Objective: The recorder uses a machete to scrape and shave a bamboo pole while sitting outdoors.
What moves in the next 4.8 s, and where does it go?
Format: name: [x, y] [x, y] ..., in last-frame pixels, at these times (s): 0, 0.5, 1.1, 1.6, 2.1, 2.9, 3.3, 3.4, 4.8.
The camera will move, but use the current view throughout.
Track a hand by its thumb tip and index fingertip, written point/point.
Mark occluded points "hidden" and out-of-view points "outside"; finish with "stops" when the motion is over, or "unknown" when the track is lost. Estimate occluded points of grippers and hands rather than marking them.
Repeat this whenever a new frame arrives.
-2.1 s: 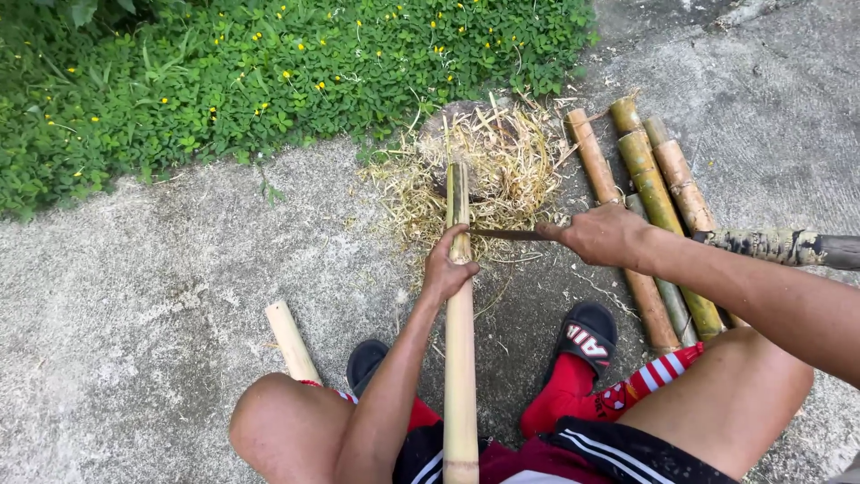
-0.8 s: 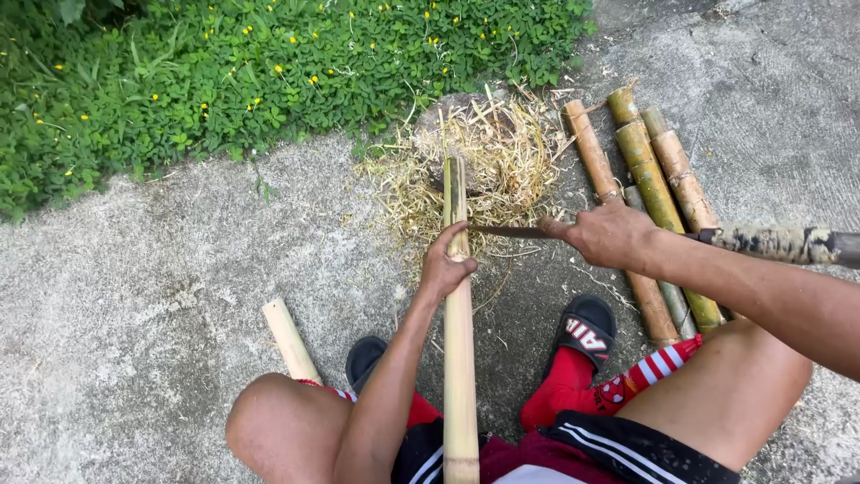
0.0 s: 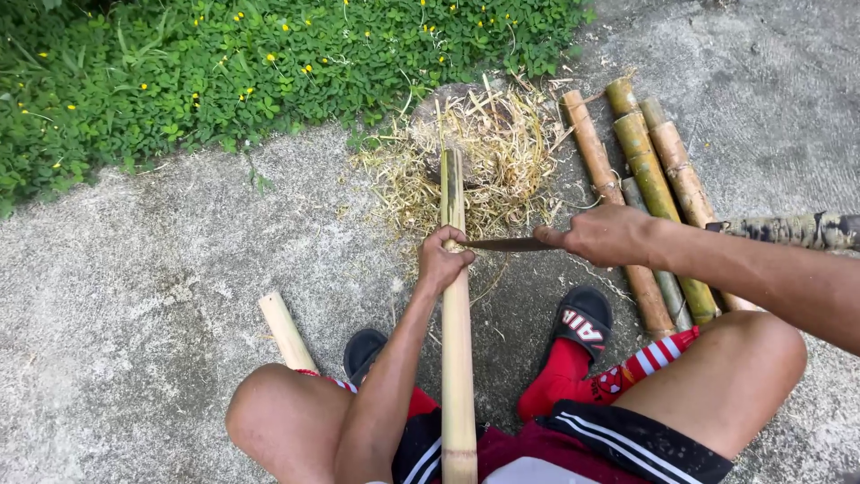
left hand: [471, 256]/[465, 245] [473, 263]/[459, 216] [471, 263]/[469, 242] [471, 268]/[454, 221] [472, 265]/[465, 231] [470, 266]/[465, 250] [473, 267]/[464, 225] [473, 266]/[464, 226] [470, 265]/[467, 244]

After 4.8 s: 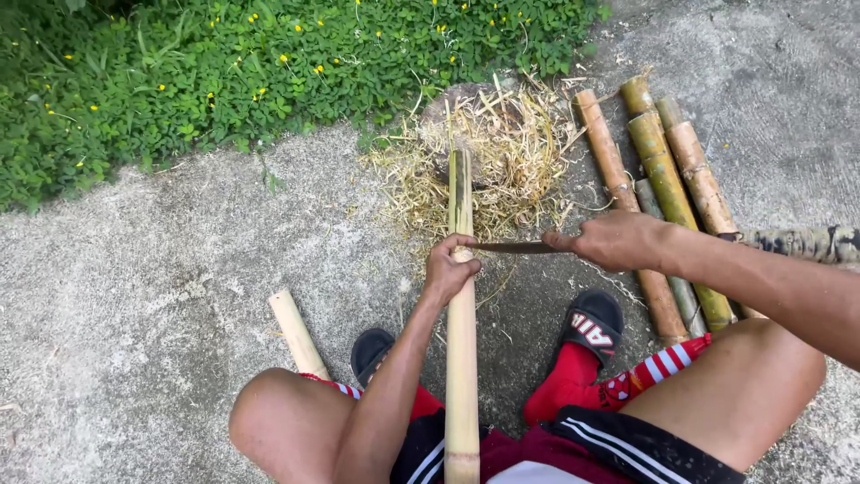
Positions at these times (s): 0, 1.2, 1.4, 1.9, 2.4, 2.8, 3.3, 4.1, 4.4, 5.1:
machete with wrapped handle: [536, 247] [485, 235] [484, 236] [483, 238] [482, 235] [483, 237] [482, 236] [503, 220] [538, 242] [534, 242]
left hand: [479, 267]/[476, 245] [475, 284]/[466, 261] [475, 283]/[466, 257] [476, 283]/[465, 259] [475, 284]/[465, 259] [478, 283]/[464, 252] [477, 283]/[464, 256] [473, 279]/[463, 255] [477, 272]/[440, 223] [480, 270]/[473, 235]
right hand: [600, 246]/[544, 231] [492, 249]/[497, 252] [491, 249]/[500, 258] [492, 251]/[502, 257] [493, 246]/[500, 253] [492, 249]/[503, 258] [490, 251]/[499, 255] [509, 234]/[514, 237] [585, 252]/[548, 230] [587, 243]/[540, 228]

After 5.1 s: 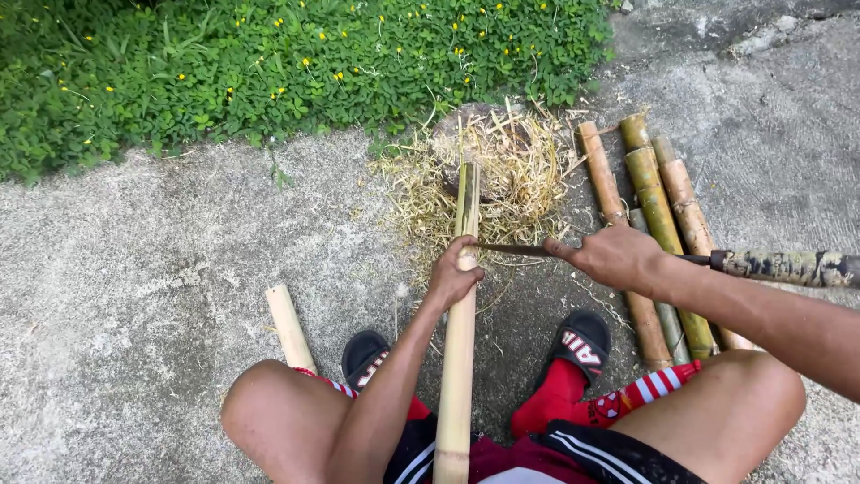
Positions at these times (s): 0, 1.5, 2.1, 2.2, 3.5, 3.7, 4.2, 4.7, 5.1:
left hand: [482, 277]/[478, 243] [486, 274]/[481, 241] [485, 274]/[482, 251] [483, 273]/[481, 253] [481, 274]/[479, 252] [479, 275]/[477, 255] [484, 277]/[472, 224] [482, 275]/[479, 249] [477, 276]/[451, 220]
right hand: [590, 256]/[546, 239] [588, 259]/[546, 236] [591, 260]/[545, 243] [593, 262]/[547, 246] [588, 262]/[542, 246] [594, 262]/[547, 246] [597, 259]/[549, 238] [594, 274]/[548, 250] [594, 267]/[547, 247]

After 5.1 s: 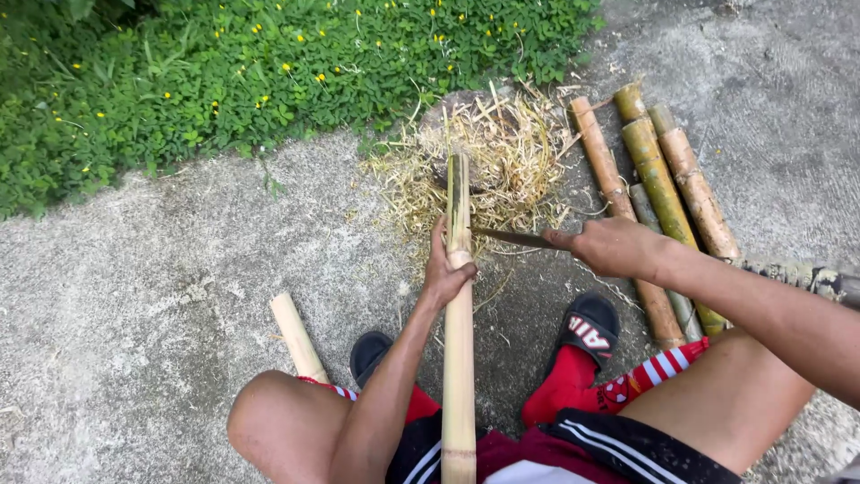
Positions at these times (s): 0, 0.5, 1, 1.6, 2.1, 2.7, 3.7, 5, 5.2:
machete with wrapped handle: [537, 241] [531, 241] [532, 257] [529, 240] [532, 261] [527, 240] [523, 240] [528, 236] [528, 244]
left hand: [473, 269]/[444, 215] [479, 270]/[464, 222] [476, 266]/[470, 243] [476, 270]/[467, 220] [474, 266]/[473, 246] [471, 268]/[460, 217] [472, 269]/[449, 210] [478, 268]/[468, 226] [479, 265]/[471, 236]
right hand: [590, 253]/[540, 236] [587, 247]/[537, 228] [592, 265]/[540, 241] [584, 250]/[535, 226] [598, 270]/[541, 243] [584, 255]/[536, 232] [578, 252]/[530, 227] [575, 240]/[531, 224] [580, 245]/[535, 231]

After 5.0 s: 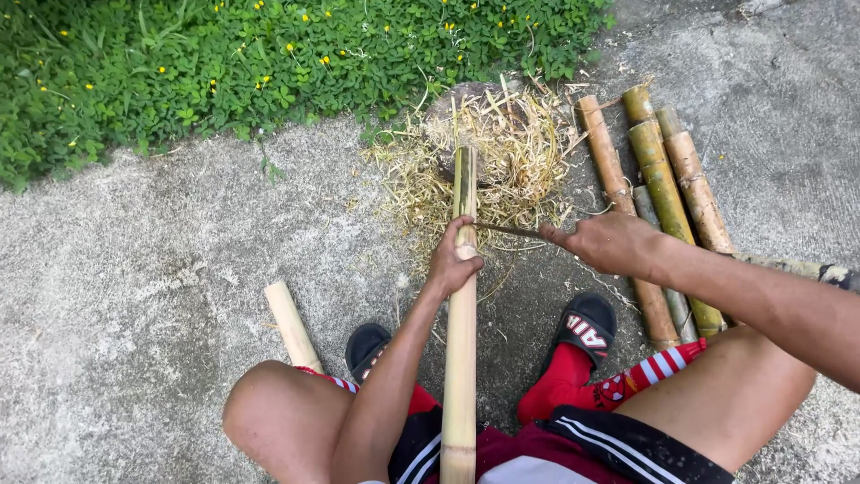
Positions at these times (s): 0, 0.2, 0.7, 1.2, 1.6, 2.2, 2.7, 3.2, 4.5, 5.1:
machete with wrapped handle: [535, 234] [535, 242] [541, 256] [537, 232] [534, 242] [539, 229] [527, 246] [545, 234] [619, 164] [513, 251]
left hand: [482, 264]/[472, 221] [482, 261]/[475, 231] [478, 262]/[473, 232] [482, 266]/[474, 214] [481, 261]/[476, 231] [483, 263]/[445, 201] [479, 263]/[468, 229] [482, 263]/[451, 207] [461, 258]/[452, 248] [457, 313]/[453, 291]
right hand: [583, 239]/[538, 221] [588, 244]/[542, 229] [601, 263]/[549, 243] [594, 239]/[544, 219] [593, 252]/[544, 232] [599, 242]/[547, 215] [588, 256]/[534, 233] [605, 252]/[553, 230] [604, 207]/[597, 203] [531, 285]/[528, 280]

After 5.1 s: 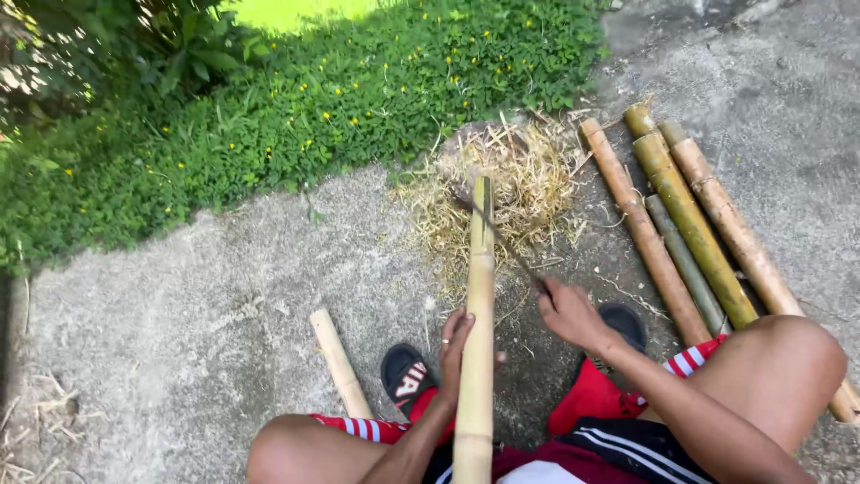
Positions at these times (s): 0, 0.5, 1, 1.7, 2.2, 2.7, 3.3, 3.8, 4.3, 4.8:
pale shaved bamboo pole: [478, 323] [365, 266] [372, 277] [355, 273] [340, 267] [343, 269] [333, 269] [337, 268] [329, 269] [328, 276]
machete with wrapped handle: [521, 262] [484, 246] [456, 217] [467, 208] [471, 199] [450, 215] [486, 192] [451, 203] [492, 190] [453, 209]
left hand: [474, 323]/[472, 307] [406, 250]/[365, 239] [409, 251]/[381, 245] [392, 246]/[366, 241] [379, 243]/[351, 236] [384, 248]/[360, 241] [385, 248]/[359, 241] [388, 247]/[362, 239] [384, 241]/[358, 232] [376, 249]/[351, 240]
right hand: [542, 292]/[541, 289] [512, 280]/[517, 285] [482, 245]/[488, 250] [488, 233]/[492, 245] [495, 234]/[498, 241] [478, 238]/[484, 246] [513, 225]/[514, 235] [485, 230]/[490, 238] [517, 229]/[519, 235] [483, 232]/[485, 241]

